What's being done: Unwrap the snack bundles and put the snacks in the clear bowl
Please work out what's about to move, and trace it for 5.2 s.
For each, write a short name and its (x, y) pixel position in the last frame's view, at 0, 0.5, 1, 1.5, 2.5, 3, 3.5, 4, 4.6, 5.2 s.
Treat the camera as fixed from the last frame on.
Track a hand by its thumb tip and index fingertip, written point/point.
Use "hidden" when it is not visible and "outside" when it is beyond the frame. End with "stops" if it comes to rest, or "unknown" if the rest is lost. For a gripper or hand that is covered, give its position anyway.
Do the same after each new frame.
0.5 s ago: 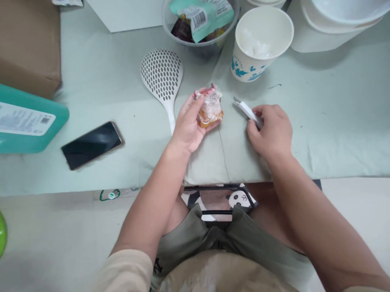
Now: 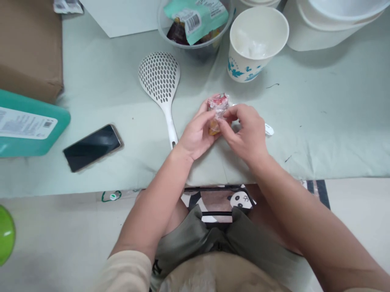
clear plastic wrap: (218, 110) (220, 116) (219, 116) (220, 114) (207, 103) (223, 136) (229, 137) (226, 123) (215, 127) (217, 144)
yellow snack packet: (214, 127) (214, 129) (210, 129) (199, 124) (191, 111) (212, 130) (223, 123) (215, 116) (211, 127) (212, 134)
red snack packet: (218, 102) (221, 104) (213, 105) (210, 106) hidden hidden (235, 140) (245, 158) stops
left hand: (216, 110)/(220, 92) (221, 111)/(224, 96) (212, 104)/(213, 96) (197, 97)/(213, 97) (178, 88)/(193, 82) (206, 96)/(227, 106) (224, 132)/(229, 128) (217, 123)/(220, 117) (203, 120)/(201, 129) (199, 124)/(191, 138)
right hand: (217, 122)/(222, 122) (223, 119)/(230, 127) (232, 109)/(234, 124) (259, 96)/(257, 111) (231, 125)/(227, 127) (225, 121)/(225, 120) (254, 99)/(251, 101) (247, 101)/(254, 94) (232, 118)/(234, 111) (239, 125)/(230, 116)

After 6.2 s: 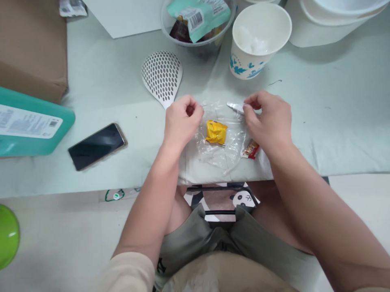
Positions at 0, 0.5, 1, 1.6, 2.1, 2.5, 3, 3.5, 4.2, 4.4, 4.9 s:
clear plastic wrap: (221, 136) (221, 133) (220, 125) (219, 128) (213, 133) (211, 137) (212, 133) stops
yellow snack packet: (216, 132) (216, 132) (216, 132) (216, 132) (216, 132) (216, 132) (209, 130) (227, 119) (253, 145) (256, 148) (272, 127)
red snack packet: (251, 149) (251, 149) (251, 149) (251, 149) (251, 149) (251, 149) (251, 149) (253, 153) (255, 157) (258, 158) (275, 141)
left hand: (197, 109)/(197, 114) (194, 96)/(191, 97) (179, 81)/(179, 84) (202, 137)/(205, 122) (175, 139)/(180, 138) (172, 145)/(175, 143) (203, 145)/(203, 117) (206, 149)/(204, 116) (228, 151)/(232, 136) (227, 149)/(231, 136) (228, 136)/(230, 128)
right hand: (243, 105)/(243, 107) (254, 96)/(255, 96) (258, 93)/(261, 94) (220, 131)/(213, 129) (224, 158)/(217, 138) (232, 160)/(221, 136) (211, 139)/(205, 126) (227, 131)/(220, 104) (250, 157)/(245, 137) (251, 156)/(245, 141) (261, 136)/(262, 121)

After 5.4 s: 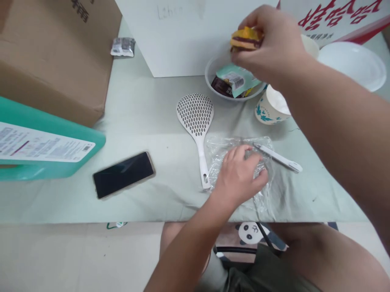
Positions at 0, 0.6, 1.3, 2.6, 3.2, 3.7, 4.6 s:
clear plastic wrap: (238, 166) (238, 166) (238, 166) (238, 166) (238, 166) (238, 166) (259, 148)
yellow snack packet: (246, 36) (188, 87) (181, 80) (230, 58) stops
red snack packet: (245, 45) (218, 70) stops
left hand: (263, 169)/(261, 162) (264, 166)/(263, 156) (241, 159)/(238, 144) (239, 155)/(234, 146) (243, 173)/(240, 153) (245, 160)/(237, 142) (233, 134)/(228, 140)
right hand: (231, 53)/(241, 33) (273, 155)/(269, 147) (178, 98)/(182, 93) (263, 166)/(258, 156) (259, 192)/(260, 167) (290, 170)/(290, 160) (281, 177)/(295, 155)

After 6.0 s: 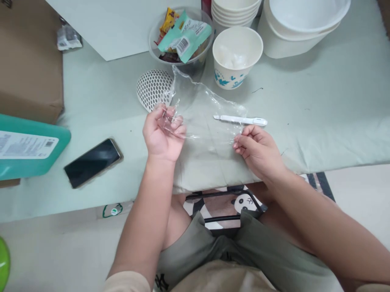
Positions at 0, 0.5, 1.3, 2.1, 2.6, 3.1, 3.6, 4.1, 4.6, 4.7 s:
clear plastic wrap: (206, 114) (213, 122) (209, 121) (230, 101) (225, 123) (224, 126) (221, 127) (225, 125) stops
left hand: (162, 97)/(162, 112) (175, 99)/(171, 112) (150, 101)/(158, 114) (154, 92)/(194, 110) (186, 119)/(184, 121) (196, 121)/(198, 122) (190, 110)/(193, 111) (185, 118)/(186, 120) (179, 104)/(192, 121) (171, 100)/(193, 120)
right hand: (233, 138)/(244, 136) (218, 148)/(215, 149) (240, 146)/(232, 144) (254, 121)/(251, 125) (254, 121)/(251, 128) (250, 124)/(242, 128) (245, 133)/(238, 125) (257, 129)/(261, 127) (292, 108)/(258, 135) (287, 110)/(255, 135)

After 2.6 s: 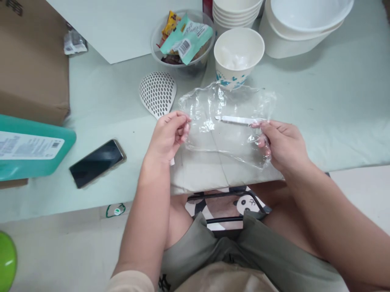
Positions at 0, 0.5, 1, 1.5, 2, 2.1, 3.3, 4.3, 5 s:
left hand: (188, 120)/(186, 122) (198, 122)/(200, 123) (192, 111)/(195, 112) (187, 119)/(188, 121) (181, 105)/(194, 122) (173, 102)/(194, 120) (200, 116)/(194, 103) (199, 120)/(183, 99) (203, 122)/(197, 121)
right hand: (256, 121)/(253, 128) (252, 125)/(244, 128) (246, 133)/(240, 126) (259, 130)/(263, 128) (294, 108)/(260, 135) (289, 111)/(257, 136) (261, 119)/(269, 113) (247, 129)/(252, 124) (249, 123)/(251, 128)

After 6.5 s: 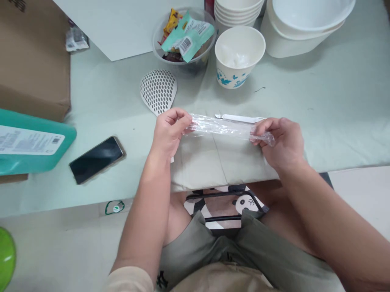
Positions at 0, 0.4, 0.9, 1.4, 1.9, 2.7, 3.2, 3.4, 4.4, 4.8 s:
clear plastic wrap: (224, 131) (216, 124) (224, 155) (216, 140) (210, 139) (213, 141) (220, 147) (229, 149) (222, 140) (225, 141)
left hand: (194, 118)/(188, 122) (190, 116)/(172, 101) (220, 142)/(211, 120) (205, 119)/(193, 103) (196, 110)/(180, 106) (194, 111)/(180, 108) (194, 115)/(191, 105) (217, 129)/(214, 113) (216, 136)/(231, 127) (220, 132)/(236, 116)
right hand: (269, 114)/(261, 136) (252, 131)/(257, 125) (224, 153)/(216, 143) (215, 168)/(215, 160) (217, 175)/(215, 174) (224, 176)/(218, 187) (231, 176)/(221, 187) (240, 165)/(220, 176) (236, 137)/(242, 157) (230, 152)/(225, 169)

